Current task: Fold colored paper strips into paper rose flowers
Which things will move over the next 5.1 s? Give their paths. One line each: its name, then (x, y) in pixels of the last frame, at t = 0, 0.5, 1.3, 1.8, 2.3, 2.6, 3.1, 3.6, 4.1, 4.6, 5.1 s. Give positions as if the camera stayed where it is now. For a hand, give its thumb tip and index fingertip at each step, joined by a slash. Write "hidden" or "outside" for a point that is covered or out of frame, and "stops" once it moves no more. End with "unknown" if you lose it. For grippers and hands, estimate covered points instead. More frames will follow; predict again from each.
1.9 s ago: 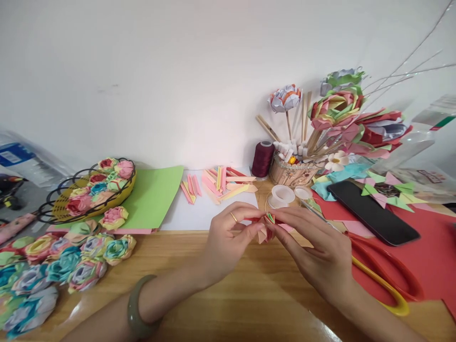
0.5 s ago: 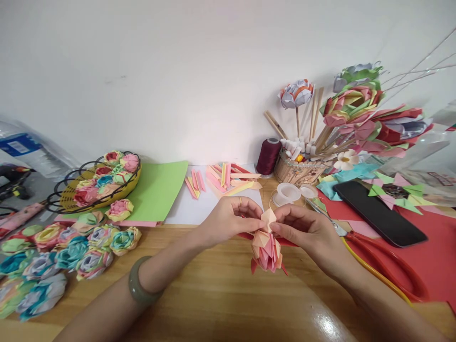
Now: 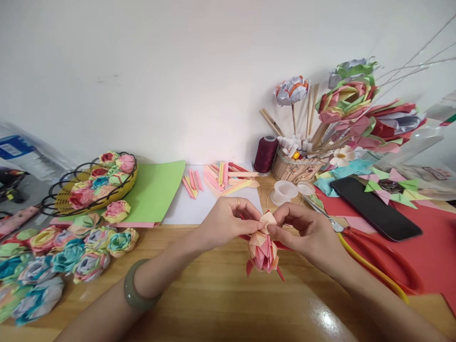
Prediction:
pink and peach paper rose with red outer petals: (264, 248) (262, 248) (266, 234) (266, 217) (262, 214) (261, 214) (262, 213) (265, 208) (267, 217) (266, 223) (264, 222)
left hand: (266, 225)/(261, 224) (269, 223)/(259, 222) (263, 216)/(258, 212) (256, 218)/(266, 217) (245, 208)/(252, 210) (244, 207)/(250, 208) (243, 205)/(246, 204) (248, 197)/(243, 198) (257, 205)/(255, 203) (262, 206)/(250, 211) (260, 207)/(251, 211)
right hand: (267, 227)/(275, 232) (267, 224)/(276, 232) (278, 223)/(273, 224) (268, 216)/(272, 233) (268, 215)/(276, 234) (269, 216)/(275, 233) (268, 215)/(277, 233) (264, 227)/(276, 186) (265, 226)/(261, 200) (258, 235)/(258, 202) (264, 229)/(260, 208)

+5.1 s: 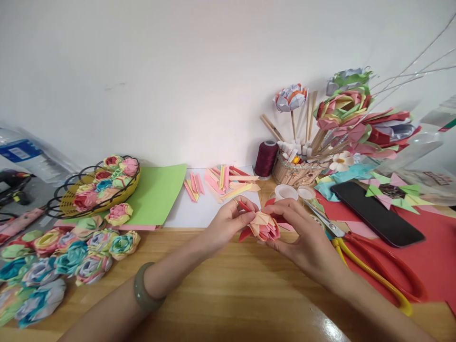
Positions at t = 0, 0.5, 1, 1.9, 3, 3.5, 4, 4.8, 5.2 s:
pink and peach paper rose with red outer petals: (264, 226) (263, 227) (264, 213) (264, 218) (264, 210) (255, 225) (273, 230) (276, 228) (271, 230)
left hand: (260, 211)/(251, 215) (260, 210)/(251, 214) (254, 210)/(249, 206) (257, 217)/(262, 211) (247, 204)/(249, 182) (255, 208)/(254, 208) (263, 228)/(276, 217) (263, 233)/(283, 217) (264, 224)/(268, 224)
right hand: (264, 233)/(261, 212) (272, 229)/(260, 216) (274, 221)/(265, 200) (272, 222)/(260, 201) (272, 219)/(269, 201) (275, 226)/(272, 211) (282, 230)/(275, 222) (283, 226)/(286, 219) (280, 230)/(281, 223)

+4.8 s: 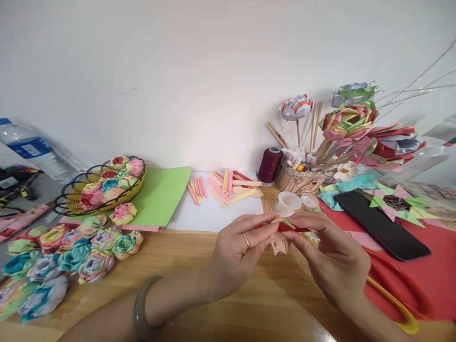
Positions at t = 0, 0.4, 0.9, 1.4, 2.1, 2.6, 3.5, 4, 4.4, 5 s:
pink and peach paper rose with red outer petals: (279, 237) (274, 238) (268, 238) (273, 259) (264, 255) (263, 255) (261, 251) (263, 239) (271, 230) (275, 240)
left hand: (267, 240)/(288, 226) (267, 231)/(271, 232) (272, 245)/(273, 242) (269, 239)/(270, 234) (268, 238)/(265, 233) (266, 240)/(263, 230) (265, 235)/(260, 228) (240, 198)/(241, 181) (254, 197)/(258, 196) (274, 224)/(274, 224)
right hand: (286, 235)/(289, 228) (283, 238)/(284, 231) (276, 240)/(281, 240) (271, 231)/(280, 239) (267, 237)/(266, 235) (263, 236)/(264, 236) (263, 233)/(267, 236) (267, 224)/(271, 226) (279, 216)/(279, 217) (279, 222)/(277, 226)

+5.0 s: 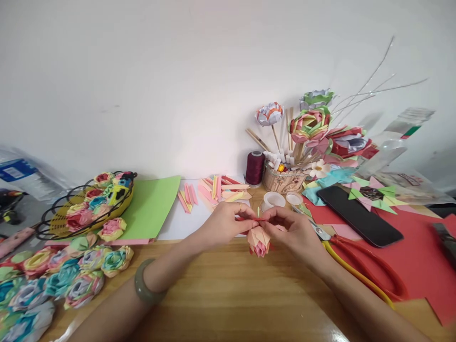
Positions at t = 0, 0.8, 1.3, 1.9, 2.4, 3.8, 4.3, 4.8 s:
pink and peach paper rose with red outer petals: (259, 238) (258, 229) (257, 206) (254, 214) (255, 213) (259, 217) (260, 237) (259, 229)
left hand: (257, 223)/(258, 223) (257, 209)/(260, 205) (256, 211)/(253, 210) (254, 204)/(265, 205) (250, 201)/(261, 202) (256, 216)/(249, 219) (253, 226)/(248, 223) (258, 219)/(262, 212)
right hand: (262, 221)/(261, 224) (269, 224)/(265, 229) (267, 212)/(265, 219) (260, 217)/(260, 228) (266, 218)/(273, 231) (273, 218)/(265, 216) (258, 219)/(256, 214) (265, 220)/(261, 211)

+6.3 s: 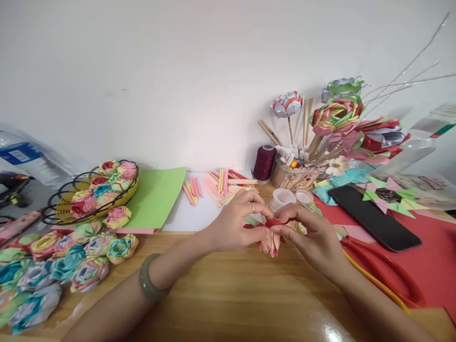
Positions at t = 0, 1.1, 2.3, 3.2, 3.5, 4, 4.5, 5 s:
pink and peach paper rose with red outer petals: (270, 238) (268, 243) (262, 239) (266, 243) (266, 244) (263, 243) (264, 247) (261, 237)
left hand: (272, 230)/(273, 226) (266, 229)/(265, 224) (263, 225)/(262, 220) (264, 229)/(262, 222) (263, 229)/(263, 224) (259, 228)/(259, 222) (263, 229)/(262, 223) (260, 221)/(259, 222)
right hand: (272, 225)/(280, 230) (266, 224)/(267, 224) (265, 228)/(268, 224) (267, 230)/(267, 225) (267, 234)/(266, 229) (264, 230)/(267, 228) (267, 225)/(273, 229) (269, 223)/(269, 226)

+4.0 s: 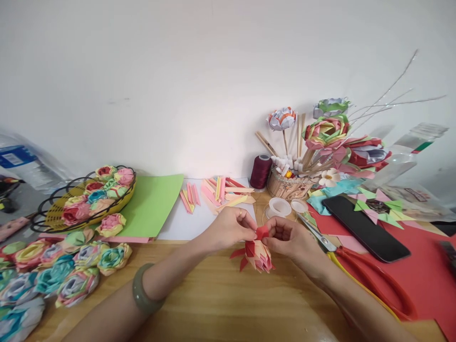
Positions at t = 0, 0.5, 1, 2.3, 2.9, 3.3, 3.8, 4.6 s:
pink and peach paper rose with red outer petals: (259, 253) (259, 258) (257, 247) (261, 219) (259, 220) (260, 230) (260, 232) (260, 222)
left hand: (255, 237)/(255, 232) (258, 239)/(257, 232) (256, 231)/(255, 232) (266, 230)/(270, 200) (270, 234)/(269, 199) (264, 240)/(272, 208) (269, 245)/(274, 219) (277, 238)/(273, 204)
right hand: (260, 239)/(263, 237) (262, 235)/(268, 239) (264, 232)/(264, 236) (271, 223)/(275, 238) (275, 223)/(280, 231) (272, 228)/(266, 222) (272, 232)/(267, 234) (284, 230)/(280, 220)

